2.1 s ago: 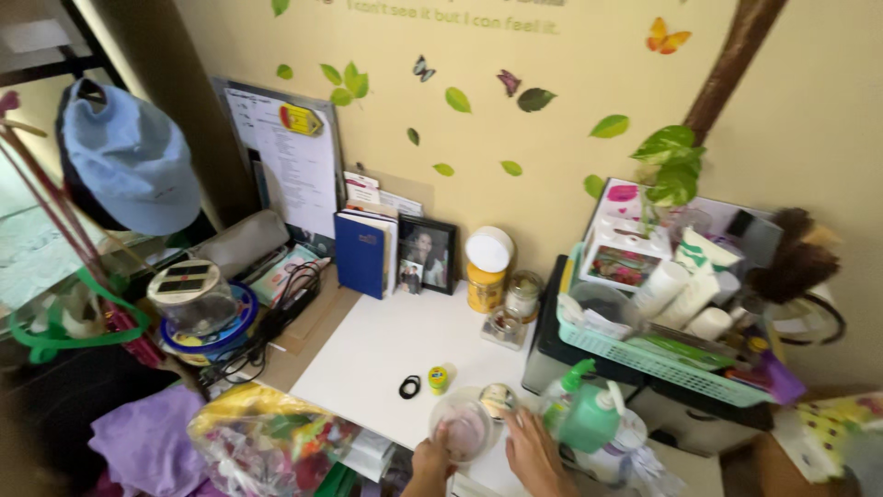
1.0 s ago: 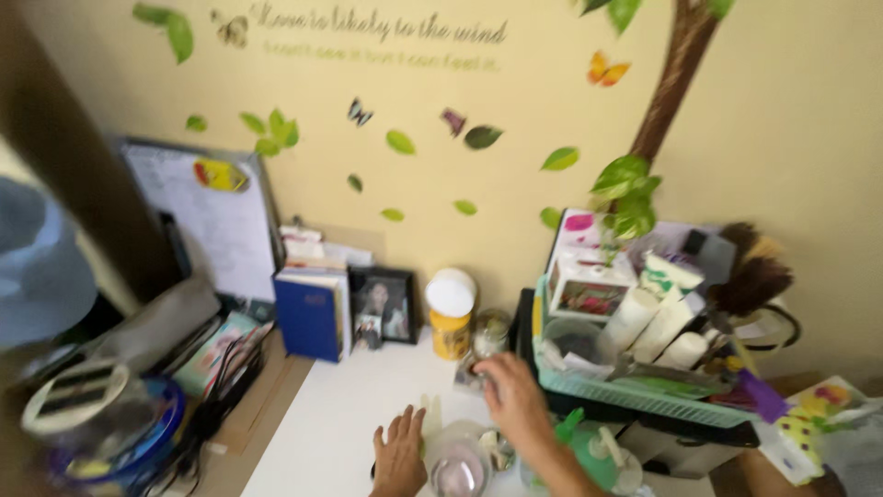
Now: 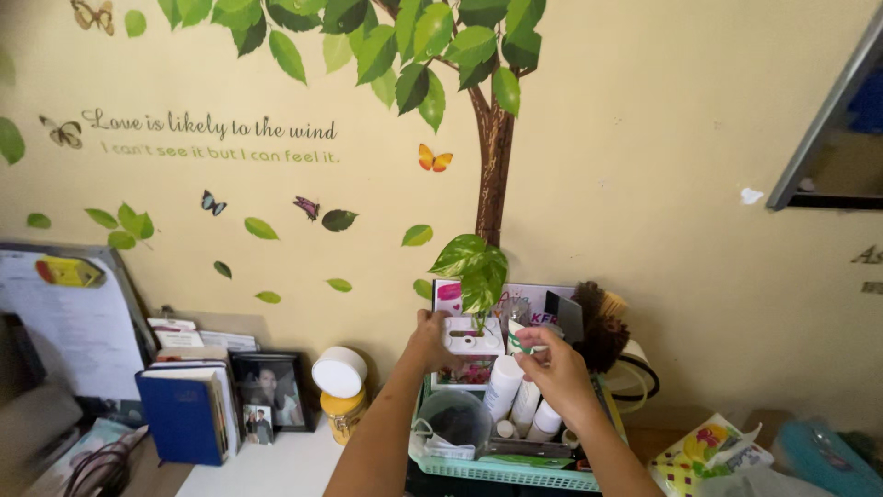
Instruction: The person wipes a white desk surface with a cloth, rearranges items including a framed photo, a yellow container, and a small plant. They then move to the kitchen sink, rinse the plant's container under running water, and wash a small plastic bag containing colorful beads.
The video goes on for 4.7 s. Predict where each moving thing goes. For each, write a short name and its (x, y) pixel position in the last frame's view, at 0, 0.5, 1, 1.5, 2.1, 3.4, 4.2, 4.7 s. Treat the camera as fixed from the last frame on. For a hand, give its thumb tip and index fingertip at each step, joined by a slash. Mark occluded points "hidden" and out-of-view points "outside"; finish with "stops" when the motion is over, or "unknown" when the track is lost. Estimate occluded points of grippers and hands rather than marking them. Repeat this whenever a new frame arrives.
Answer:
small plant in white box container: (469, 351) (469, 354) (455, 323) (372, 344) (238, 445) outside outside outside
left hand: (461, 368)/(446, 314) (462, 369)/(445, 316) (446, 334)/(421, 286) (372, 349)/(344, 298) (258, 444)/(218, 387) outside outside outside
right hand: (518, 358)/(519, 337) (509, 338)/(509, 317) (491, 311)/(501, 285) (393, 292)/(402, 270) (259, 382)/(268, 370) outside outside outside

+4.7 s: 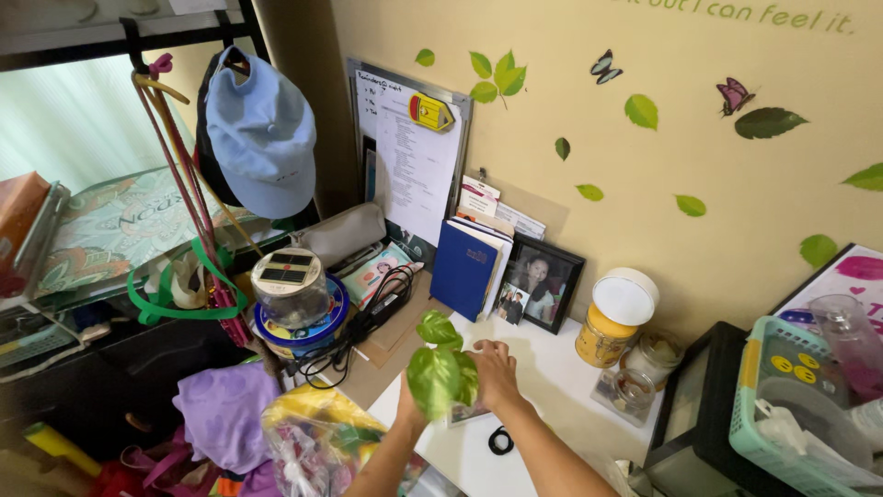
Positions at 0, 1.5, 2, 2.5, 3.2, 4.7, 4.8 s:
small plant in white box container: (464, 392) (477, 378) stops
left hand: (439, 366)/(443, 354) (433, 353)/(411, 339) (623, 339)/(610, 305) (722, 341)/(733, 311) (720, 331)/(741, 310) (562, 440)/(530, 365) (552, 491)/(540, 427)
right hand: (472, 390)/(461, 360) (505, 384)/(497, 358) (720, 313)/(707, 283) (812, 305)/(838, 280) (875, 300)/outside (730, 496)/(724, 480) outside/(685, 493)

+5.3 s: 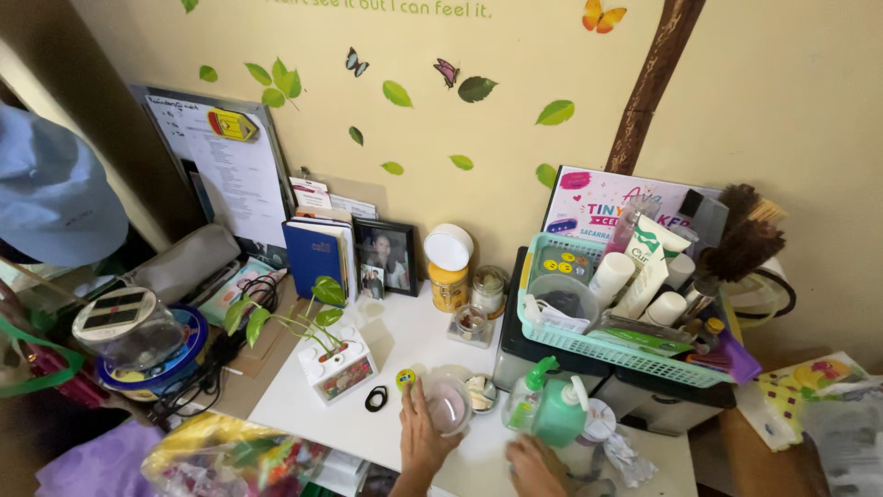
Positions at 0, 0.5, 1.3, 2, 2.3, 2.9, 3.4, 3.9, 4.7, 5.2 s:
clear round plastic tub: (446, 405) (446, 419) (446, 382) (493, 251) (571, 263) (569, 276) (560, 284) (576, 293) stops
small yellow-green jar: (407, 380) (407, 380) (407, 380) (407, 380) (407, 380) (407, 380) (407, 380) (407, 380) (435, 350) (561, 246)
round silver compact: (479, 393) (479, 393) (479, 393) (479, 393) (479, 393) (479, 393) (479, 393) (479, 393) (474, 403) (592, 275)
gray cloth: (586, 474) (547, 467) (412, 402) (539, 459) (545, 457) (543, 451) (539, 453) (547, 460) stops
left hand: (465, 435)/(415, 375) (460, 448)/(421, 388) (465, 420)/(405, 338) (502, 293)/(478, 230) (564, 305)/(558, 246) (544, 260)/(526, 235) (527, 274)/(522, 262) (410, 304)/(411, 293) (435, 361)/(437, 339) (559, 271)/(564, 234)
right hand: (511, 466)/(506, 451) (542, 476)/(518, 446) (470, 419)/(456, 389) (517, 464)/(504, 443) (523, 464)/(514, 445) (510, 461)/(507, 445) (515, 462)/(509, 443) (494, 434)/(486, 417) (478, 424)/(467, 389) (588, 310)/(597, 266)

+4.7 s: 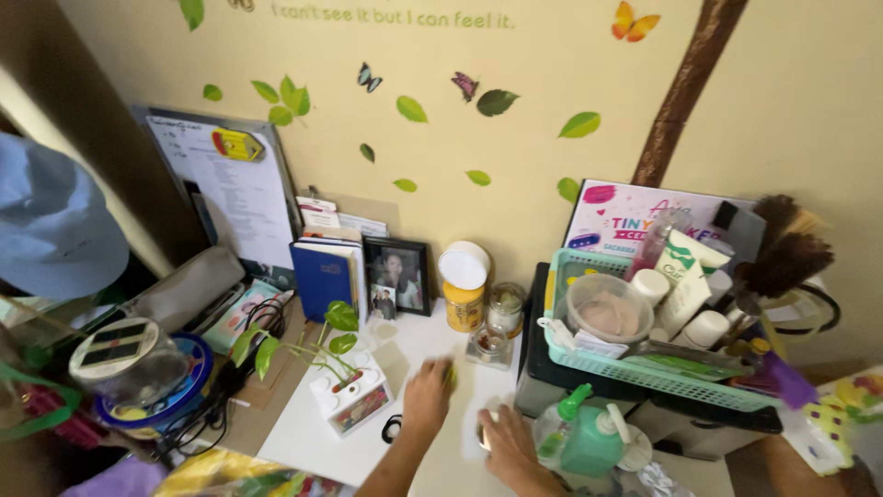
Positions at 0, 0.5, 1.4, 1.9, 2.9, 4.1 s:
small yellow-green jar: (450, 376) (586, 270) (586, 281) stops
round silver compact: (490, 429) (618, 299) (604, 301) (624, 298) stops
black hair tie: (392, 428) (392, 428) (392, 428) (436, 404) (534, 352) (590, 311)
left hand: (447, 383)/(448, 361) (578, 291)/(583, 252) (557, 301)/(537, 240) (393, 426)/(396, 411) (524, 362)/(525, 339) (568, 324)/(576, 309)
right hand: (493, 449)/(480, 412) (611, 332)/(620, 286) (606, 324)/(617, 285) (502, 361)/(493, 350) (549, 361)/(544, 341) (618, 312)/(611, 289)

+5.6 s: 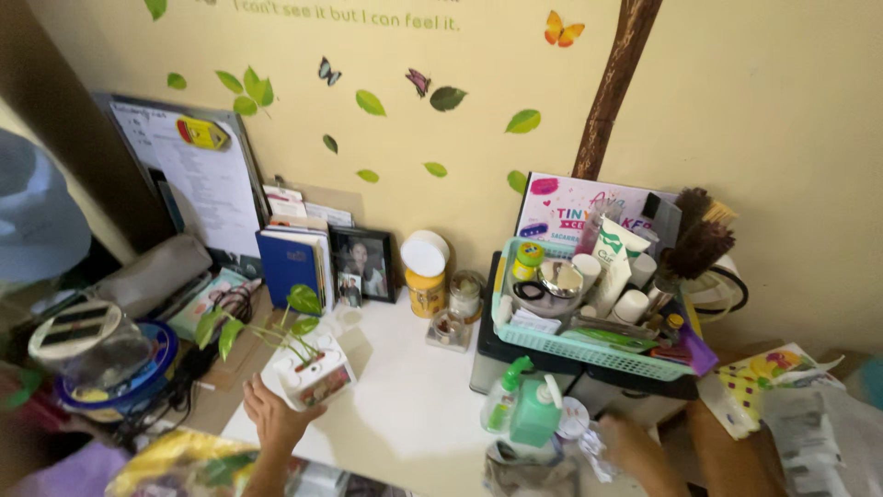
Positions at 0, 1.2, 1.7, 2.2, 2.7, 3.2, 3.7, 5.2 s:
small plant in white box container: (309, 373) (352, 390) (427, 418) (450, 417) stops
gray cloth: (531, 471) (531, 471) (531, 471) (523, 466) (668, 456) (608, 459) (643, 481) (589, 442)
crumpled white paper: (596, 450) outside (601, 466) (622, 489) (622, 489) (562, 483) (534, 459) (563, 462)
left hand: (323, 406)/(253, 375) (356, 411)/(321, 380) (425, 435)/(380, 400) (448, 429)/(395, 397) outside/(604, 471) outside/(549, 470) (521, 467)/(517, 447) (560, 443)/(549, 425)
right hand: (600, 450)/(601, 425) (638, 485)/(660, 465) (581, 464)/(601, 434) (528, 480)/(509, 456) (656, 448)/(660, 429) (595, 484)/(595, 480) (626, 467)/(637, 452) (586, 429)/(583, 414)

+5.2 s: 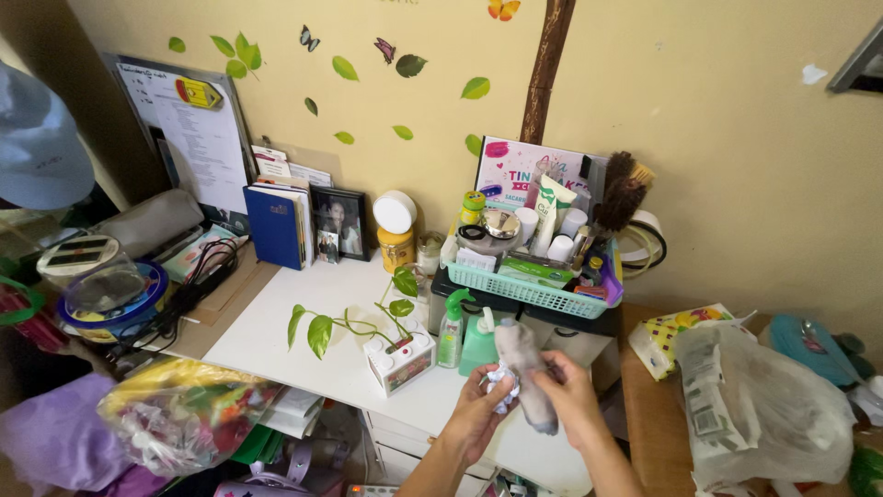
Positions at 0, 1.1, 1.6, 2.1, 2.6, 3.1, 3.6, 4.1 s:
small plant in white box container: (400, 358) (400, 358) (400, 358) (402, 359) (401, 368) (388, 366) (503, 410) outside
gray cloth: (526, 373) (576, 407) (540, 411) (551, 410) stops
crumpled white paper: (499, 385) (453, 397) (372, 381) (364, 385) (354, 390) (341, 397) (432, 437) outside
left hand: (506, 381)/(500, 368) (438, 377)/(452, 387) (403, 381)/(369, 374) (412, 394)/(358, 349) (405, 400)/(372, 364) (385, 400)/(350, 350) (478, 440)/(451, 357) outside/(743, 473)
right hand: (532, 373)/(532, 362) (583, 395)/(586, 387) (551, 399)/(564, 385) (476, 398)/(472, 383) (447, 394)/(444, 376) (423, 389)/(438, 314) (521, 430)/(535, 335) outside

